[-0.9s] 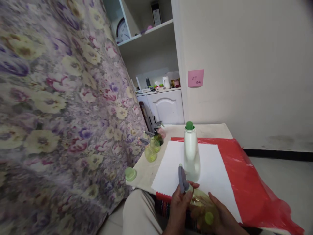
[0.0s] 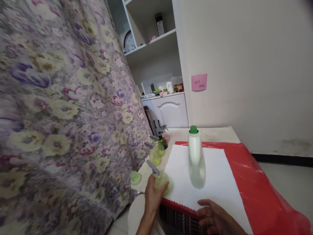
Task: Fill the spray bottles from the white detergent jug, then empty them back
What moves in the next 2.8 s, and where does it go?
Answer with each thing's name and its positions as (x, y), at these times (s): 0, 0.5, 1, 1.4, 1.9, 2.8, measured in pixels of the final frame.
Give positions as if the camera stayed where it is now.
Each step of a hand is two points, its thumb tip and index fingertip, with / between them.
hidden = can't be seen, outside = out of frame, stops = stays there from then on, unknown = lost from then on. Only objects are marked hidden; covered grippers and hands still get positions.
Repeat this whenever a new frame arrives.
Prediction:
yellow spray bottle with grey trigger: (161, 181) (155, 171) (151, 164) stops
right hand: (210, 204)/(201, 204) (210, 203)/(201, 204) (207, 205)/(200, 205) (206, 207)/(200, 206) (210, 206)/(204, 200) (209, 209)/(206, 194)

